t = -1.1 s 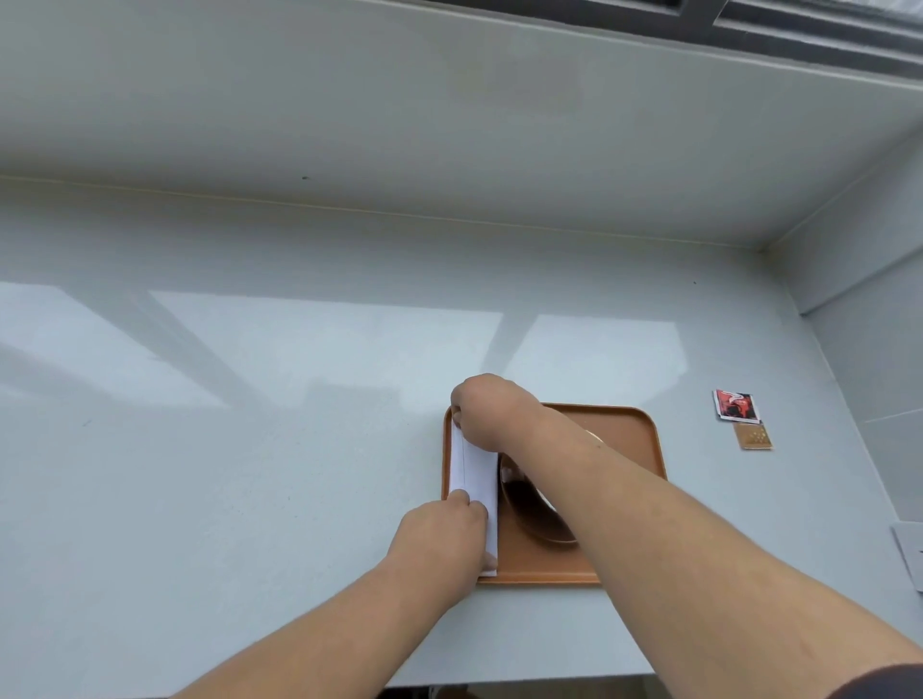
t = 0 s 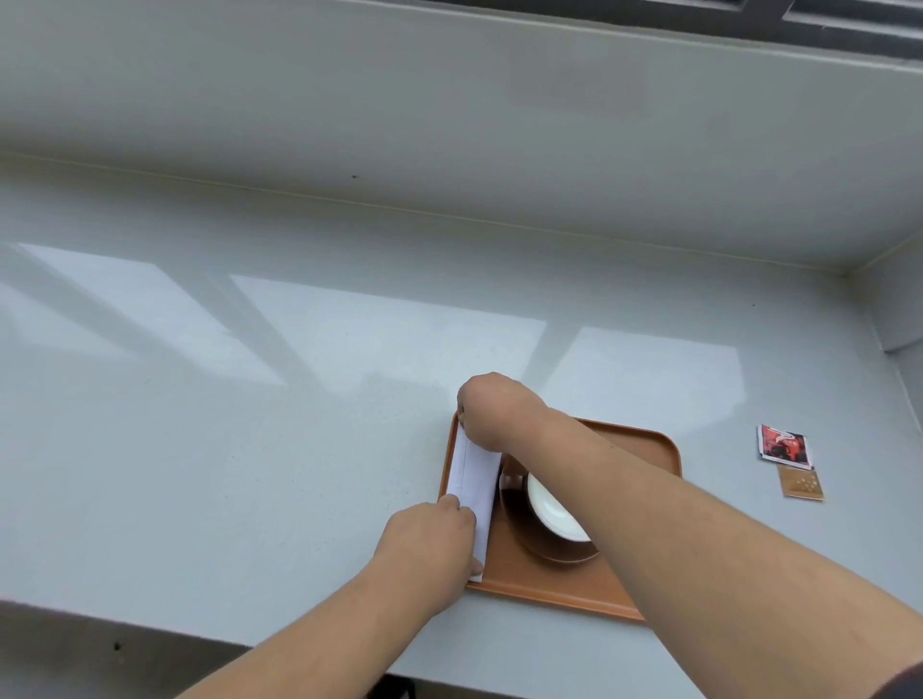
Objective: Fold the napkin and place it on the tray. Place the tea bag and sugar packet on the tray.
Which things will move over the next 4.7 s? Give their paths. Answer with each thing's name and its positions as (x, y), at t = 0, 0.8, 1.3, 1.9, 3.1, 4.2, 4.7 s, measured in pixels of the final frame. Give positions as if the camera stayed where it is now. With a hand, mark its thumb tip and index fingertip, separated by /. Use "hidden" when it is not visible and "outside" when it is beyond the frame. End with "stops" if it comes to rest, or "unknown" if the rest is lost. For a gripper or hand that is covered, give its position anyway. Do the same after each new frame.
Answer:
white folded napkin: (470, 493) (479, 503) (521, 537) stops
red and black tea bag: (785, 445) (785, 445) (785, 445) (785, 445) (794, 442) (630, 442) (625, 448)
brown sugar packet: (800, 481) (800, 481) (800, 481) (800, 481) (803, 475) (670, 454) (661, 459)
left hand: (478, 552)/(456, 526) (480, 540)/(457, 531) (563, 398)/(557, 400) (761, 461)/(758, 423) (782, 432)/(768, 432) (630, 440)/(617, 430) (625, 444)/(612, 421)
right hand: (485, 409)/(484, 422) (482, 427)/(471, 428) (626, 405)/(611, 390) (821, 480)/(823, 460) (819, 477)/(820, 472) (680, 453)/(687, 444) (666, 454)/(684, 445)

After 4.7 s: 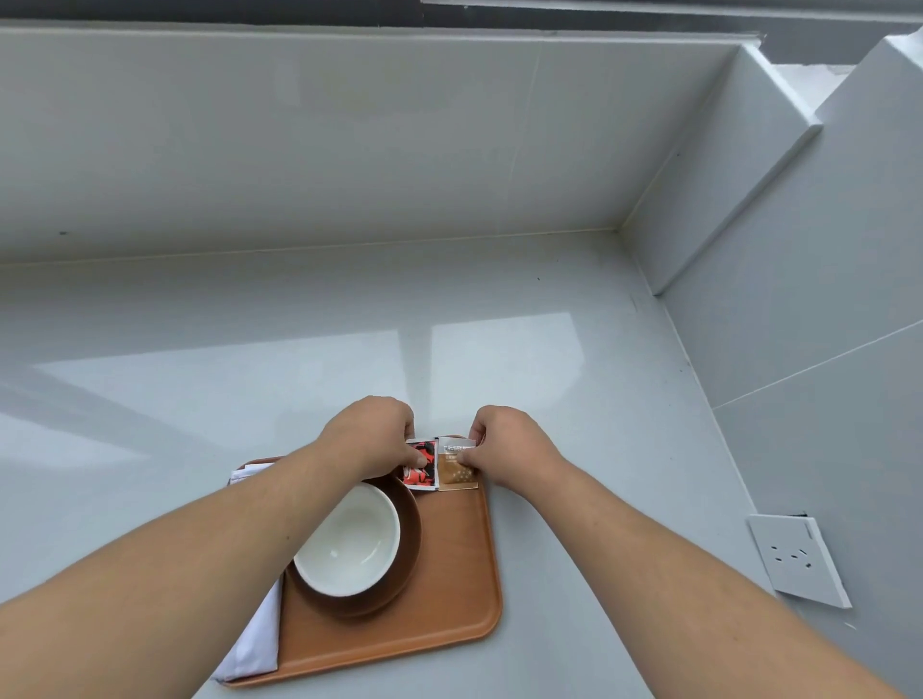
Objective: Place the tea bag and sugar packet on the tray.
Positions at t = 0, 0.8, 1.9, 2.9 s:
right hand: (464, 456)/(475, 444) (458, 457)/(489, 449) (459, 469)/(496, 473) (459, 467)/(488, 472)

